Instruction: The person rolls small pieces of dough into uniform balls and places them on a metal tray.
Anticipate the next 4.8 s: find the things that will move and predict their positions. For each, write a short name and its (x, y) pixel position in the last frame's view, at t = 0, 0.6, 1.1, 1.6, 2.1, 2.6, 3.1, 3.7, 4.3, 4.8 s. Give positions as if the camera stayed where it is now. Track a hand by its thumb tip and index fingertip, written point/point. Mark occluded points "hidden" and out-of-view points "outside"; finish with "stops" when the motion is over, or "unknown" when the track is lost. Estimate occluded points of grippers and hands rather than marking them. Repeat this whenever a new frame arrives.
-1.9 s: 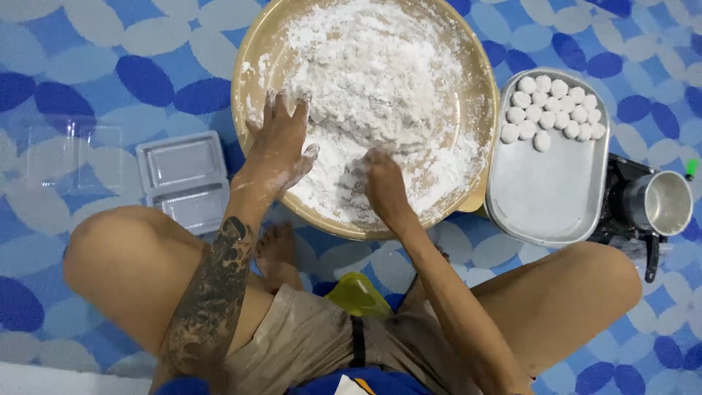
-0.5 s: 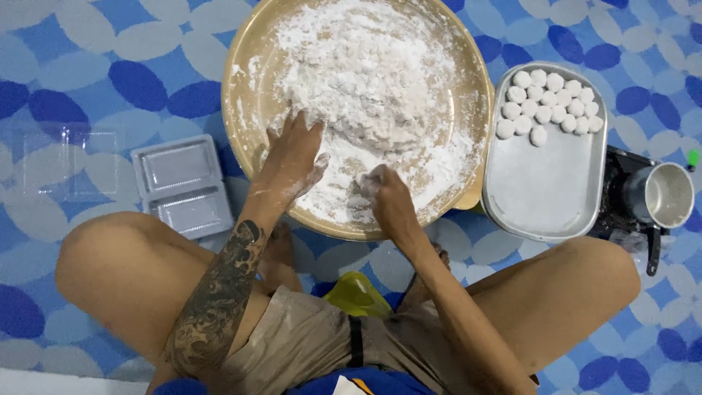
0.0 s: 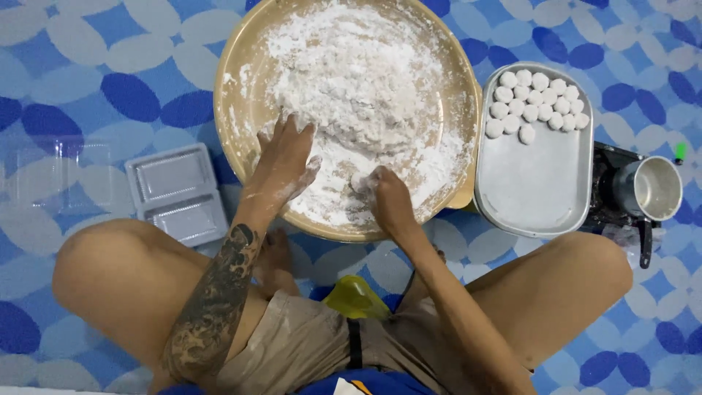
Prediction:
left hand: (316, 163)/(312, 131) (313, 159)/(309, 126) (313, 160)/(310, 129) (315, 159)/(310, 127) (316, 160)/(309, 127) (316, 160)/(313, 127) (315, 161)/(310, 128) (313, 159)/(310, 127) (315, 159)/(312, 129) (337, 188)/(340, 167)
right hand: (371, 190)/(369, 192) (373, 194)/(367, 175) (374, 195)/(370, 186) (372, 183)/(366, 178) (362, 173)/(360, 175) (359, 177)/(351, 176) (374, 181)/(360, 175) (361, 187)/(357, 187) (373, 196)/(370, 193) (365, 193)/(368, 179)

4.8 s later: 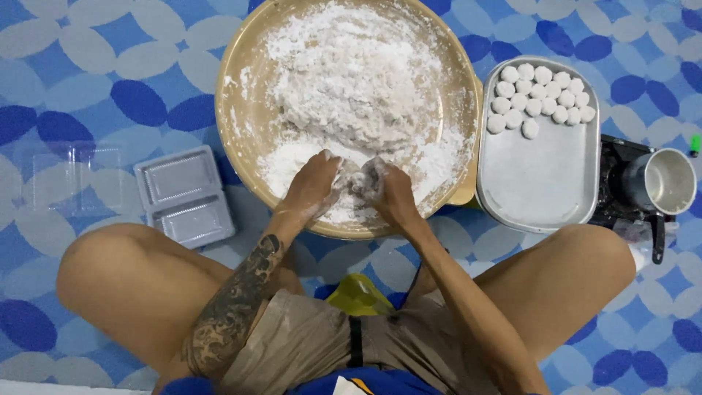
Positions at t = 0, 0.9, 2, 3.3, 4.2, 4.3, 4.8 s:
small white dough ball: (355, 177) (379, 157) (378, 153) (383, 149) (377, 152) stops
left hand: (335, 188)/(337, 166) (367, 172)/(358, 146) (356, 163)/(347, 148) (362, 164)/(353, 146) (365, 161)/(354, 139) (355, 162)/(350, 142) (357, 162)/(346, 140)
right hand: (364, 192)/(366, 178) (400, 177)/(417, 163) (410, 183)/(427, 167) (392, 166)/(401, 153) (401, 170)/(422, 156) (403, 168)/(416, 154) (396, 171)/(424, 149)

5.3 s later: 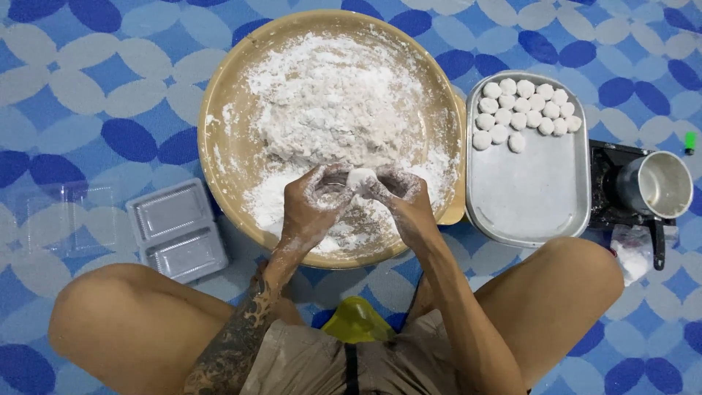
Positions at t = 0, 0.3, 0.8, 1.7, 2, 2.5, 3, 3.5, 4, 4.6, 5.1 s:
small white dough ball: (361, 179) (358, 180) (361, 181) (366, 172) (364, 176) (365, 178) (367, 178) (364, 175) (368, 174) (369, 179) (376, 176)
left hand: (338, 193)/(330, 173) (338, 191)/(331, 177) (342, 185)/(341, 171) (347, 193)/(339, 179) (350, 187)/(344, 176) (340, 191)/(332, 182) (342, 188)/(336, 177) (355, 181)/(353, 165) (358, 201)/(341, 165) (355, 178)/(345, 159) (364, 201)/(353, 173)
right hand: (389, 198)/(397, 186) (386, 200)/(404, 181) (381, 196)/(406, 176) (394, 196)/(388, 176) (383, 197)/(410, 189) (377, 190)/(405, 172) (383, 187)/(393, 174) (368, 186)/(375, 167) (385, 190)/(408, 169) (388, 189)/(382, 177) (394, 185)/(394, 169)

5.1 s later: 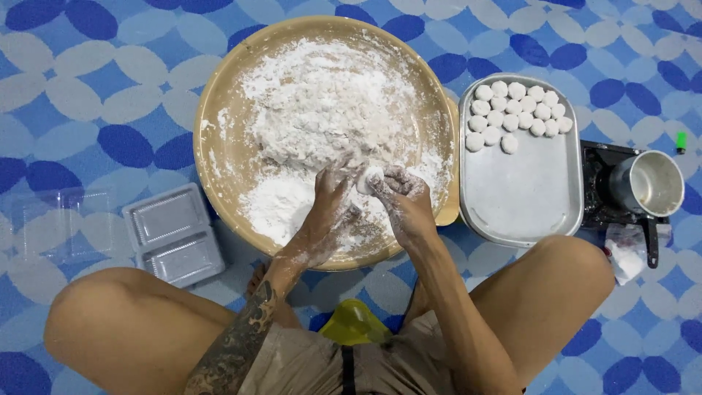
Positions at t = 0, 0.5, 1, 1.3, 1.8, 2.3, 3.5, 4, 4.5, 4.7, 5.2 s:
small white dough ball: (370, 179) (377, 178) (369, 179) (367, 177) (363, 177) (364, 180) (371, 174) (367, 174) (353, 182) stops
left hand: (359, 204)/(349, 176) (357, 198)/(340, 158) (372, 218)/(354, 164) (353, 207)/(345, 173) (346, 196)/(337, 181) (351, 185)/(332, 151) (356, 168)/(342, 146) (353, 162)/(338, 144) (340, 195)/(334, 180) (333, 195)/(324, 178) (342, 197)/(333, 181)
right hand: (388, 187)/(388, 171) (385, 184)/(385, 177) (382, 193)/(386, 181) (388, 190)/(397, 179) (360, 190)/(371, 171) (370, 187)/(376, 180) (376, 187)/(376, 184) (372, 183)/(374, 179) (377, 202)/(384, 187) (369, 197)/(388, 181) (380, 201)/(389, 182)

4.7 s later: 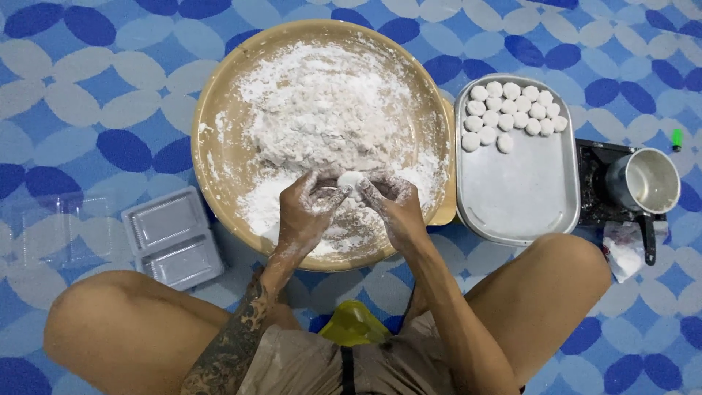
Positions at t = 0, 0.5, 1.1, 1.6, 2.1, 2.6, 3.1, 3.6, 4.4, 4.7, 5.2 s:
small white dough ball: (351, 181) (354, 182) (356, 182) (379, 184) (415, 178) (540, 175) (515, 136) stops
left hand: (329, 195)/(320, 178) (338, 196)/(329, 180) (340, 198)/(332, 174) (361, 195)/(356, 175) (406, 189)/(403, 171) (495, 208)/(502, 181) (502, 180)/(506, 150) (485, 174)/(488, 146) (269, 180)/(255, 139) (276, 173)/(274, 135) (300, 142)/(293, 121)
right hand: (366, 197)/(384, 180) (377, 200)/(385, 181) (388, 199)/(402, 184) (405, 198)/(417, 181) (434, 180)/(433, 170) (539, 165)/(548, 166) (524, 147)/(531, 146) (522, 141)/(542, 135) (335, 173)/(323, 154) (324, 150)/(303, 120) (343, 134)/(329, 114)

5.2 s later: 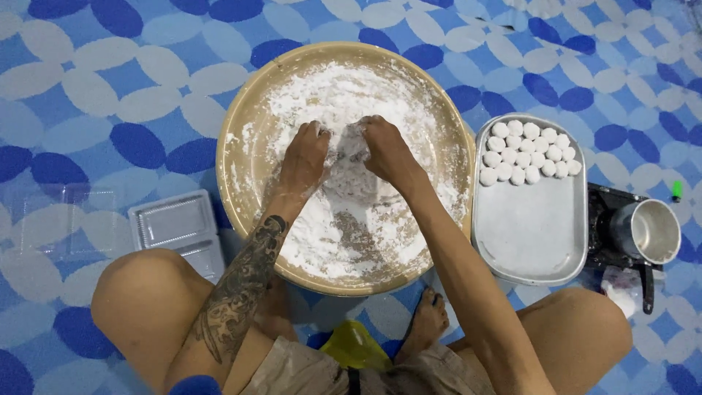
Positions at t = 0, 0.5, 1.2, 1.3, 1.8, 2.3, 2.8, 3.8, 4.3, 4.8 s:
small piece of dough: hidden hidden hidden hidden hidden hidden hidden (370, 211) (399, 217) (366, 230)
left hand: (327, 162)/(324, 142) (321, 149)/(318, 155) (316, 176)/(318, 127) (319, 174)/(339, 134) (328, 149)/(329, 150) (316, 162)/(306, 161) (325, 171)/(317, 147) (373, 220)/(364, 207) (340, 195)/(339, 188) (332, 213)/(325, 197)
right hand: (372, 159)/(361, 139) (368, 155)/(362, 151) (369, 156)/(362, 153) (369, 157)/(362, 154) (369, 156)/(364, 153) (369, 159)/(364, 156) (371, 159)/(365, 155) (368, 217)/(371, 209) (387, 223)/(391, 211) (365, 234)/(358, 234)

